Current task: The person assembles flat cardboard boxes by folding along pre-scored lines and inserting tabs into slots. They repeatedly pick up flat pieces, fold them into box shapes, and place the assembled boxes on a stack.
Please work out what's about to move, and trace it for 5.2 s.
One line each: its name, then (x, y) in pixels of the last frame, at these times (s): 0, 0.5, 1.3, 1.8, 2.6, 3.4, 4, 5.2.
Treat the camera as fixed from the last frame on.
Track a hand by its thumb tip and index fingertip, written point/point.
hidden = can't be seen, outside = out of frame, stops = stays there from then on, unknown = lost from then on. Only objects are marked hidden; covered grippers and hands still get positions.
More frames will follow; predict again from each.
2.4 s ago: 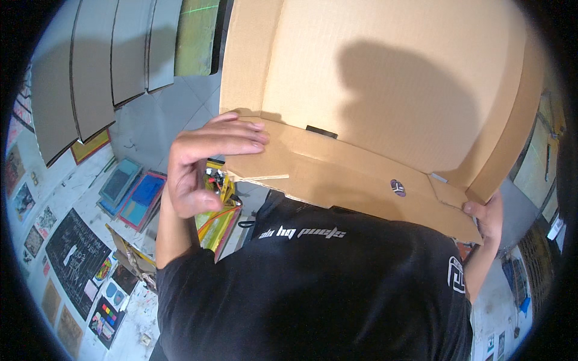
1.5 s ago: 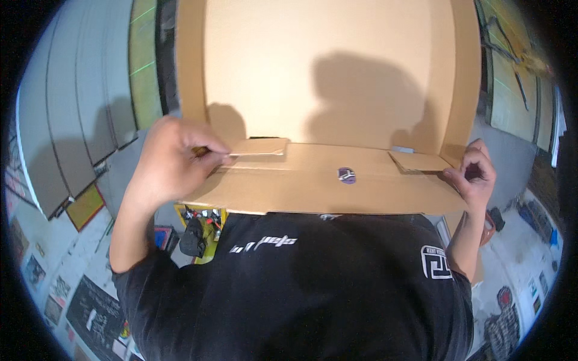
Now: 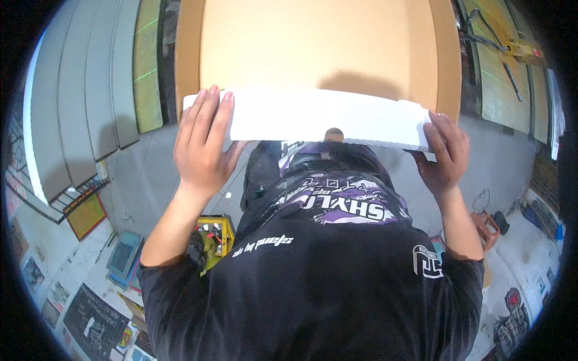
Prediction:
brown and white cardboard pizza box: (318, 59) (304, 25) (334, 55) (296, 39) (312, 50) (288, 31) (308, 55) (325, 70)
left hand: (249, 139)/(231, 96) (210, 122)/(189, 91) (244, 131)/(243, 94) (189, 118)/(188, 97) (230, 139)/(230, 104) (243, 128)/(199, 92) (220, 156)/(213, 124) (228, 171)/(249, 137)
right hand: (417, 145)/(426, 125) (412, 125)/(426, 107) (399, 138)/(401, 109) (293, 144)/(270, 116) (295, 130)/(278, 105) (252, 120)/(239, 94) (415, 162)/(420, 126) (420, 181)/(405, 153)

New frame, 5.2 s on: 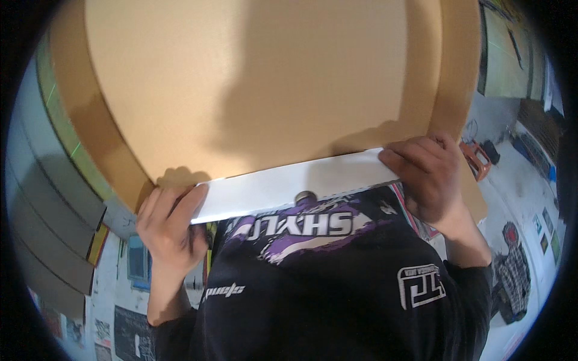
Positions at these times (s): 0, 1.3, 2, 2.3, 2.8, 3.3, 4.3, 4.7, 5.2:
brown and white cardboard pizza box: (266, 86) (280, 56) outside outside outside outside hidden hidden outside
left hand: (194, 223)/(200, 185) (171, 200)/(140, 175) (140, 192)/(105, 136) (111, 123)/(87, 103) unknown
right hand: (404, 183)/(388, 157) (455, 130)/(484, 100) (442, 109)/(456, 77) (457, 25)/(446, 11) unknown

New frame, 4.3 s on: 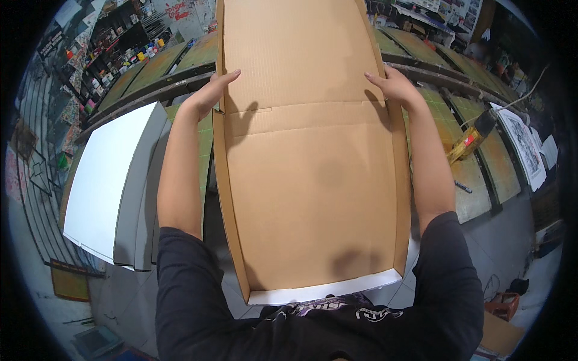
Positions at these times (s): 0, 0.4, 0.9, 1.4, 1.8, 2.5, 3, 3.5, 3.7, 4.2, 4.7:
brown and white cardboard pizza box: (309, 149) (309, 149) (309, 170) (308, 184) (309, 181) (310, 178) (309, 177) (313, 176) (306, 178) (308, 176) (304, 178)
left hand: (239, 74)/(220, 73) (226, 87)/(218, 70) (226, 120)/(227, 122) (236, 141)/(233, 138) (233, 143)/(232, 134) (353, 164)/(345, 140) (365, 160)/(357, 136) (270, 119)/(257, 104) (238, 140)/(230, 136) (234, 143)/(235, 140) (237, 146)/(241, 143)
right hand: (363, 77)/(368, 68) (383, 76)/(385, 63) (375, 106)/(370, 110) (367, 132)/(369, 125) (367, 131)/(369, 127) (368, 131)/(367, 131) (365, 132)/(363, 131) (362, 141)/(356, 136) (364, 143)/(354, 136) (364, 140)/(356, 125) (255, 159)/(246, 146)

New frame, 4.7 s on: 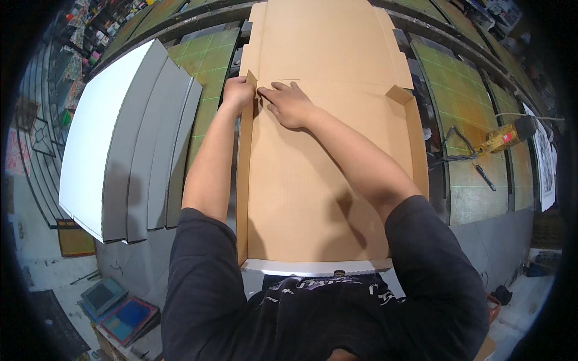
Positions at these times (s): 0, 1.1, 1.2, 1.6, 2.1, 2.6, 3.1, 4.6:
brown and white cardboard pizza box: (327, 131) (327, 131) (326, 132) (329, 132) (327, 133) (329, 134) (328, 135) (336, 114)
left hand: (252, 88)/(257, 85) (254, 85)/(259, 82) (255, 84)/(260, 80) (256, 80)/(260, 81) (256, 86)/(262, 79) (259, 90)/(265, 78) (255, 95)/(266, 88) (258, 44)/(263, 43)
right hand: (273, 105)/(264, 89) (272, 108)/(264, 88) (272, 109)/(264, 87) (264, 112)/(265, 90) (271, 102)/(267, 78) (295, 78)/(293, 68) (376, 74)/(375, 56) (407, 59)/(405, 49)

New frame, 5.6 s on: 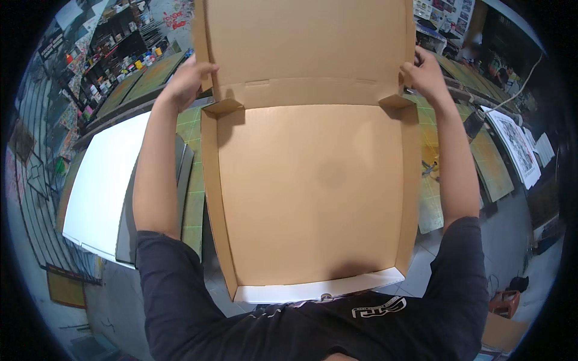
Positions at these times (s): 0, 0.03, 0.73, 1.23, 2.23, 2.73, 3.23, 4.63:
brown and white cardboard pizza box: (310, 144) (310, 145) (309, 147) (314, 156) (316, 157) (309, 149) (309, 157) (301, 186)
left hand: (216, 64)/(216, 52) (216, 60)/(217, 51) (209, 62)/(206, 51) (236, 106)/(237, 100) (241, 119)/(240, 103) (207, 110)/(240, 131) (218, 93)/(240, 110) (210, 168)/(222, 167)
right hand: (402, 63)/(397, 54) (402, 61)/(397, 52) (408, 52)/(407, 43) (378, 102)/(379, 93) (368, 118)/(371, 120) (396, 105)/(376, 114) (388, 92)/(372, 102) (386, 150)/(374, 153)

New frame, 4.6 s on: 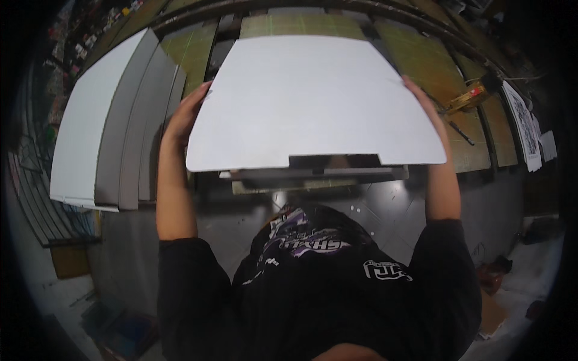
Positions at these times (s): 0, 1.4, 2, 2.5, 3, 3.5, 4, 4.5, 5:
brown and white cardboard pizza box: (312, 106) (313, 111) (323, 111) (324, 109) (320, 109) (316, 98) (321, 79) (320, 75) (315, 74)
left hand: (207, 86)/(220, 86) (204, 173)/(219, 155) (222, 168)/(210, 146) (216, 155)/(209, 135) (245, 174)/(235, 125) (249, 144)/(259, 116) (269, 113)/(260, 81) (256, 126)/(234, 78) (259, 117)/(237, 84)
right hand: (410, 81)/(394, 83) (426, 164)/(415, 122) (410, 167)/(408, 125) (386, 168)/(395, 125) (388, 179)/(391, 129) (378, 148)/(363, 124) (379, 111)/(376, 93) (384, 128)/(393, 88) (376, 121)/(389, 95)

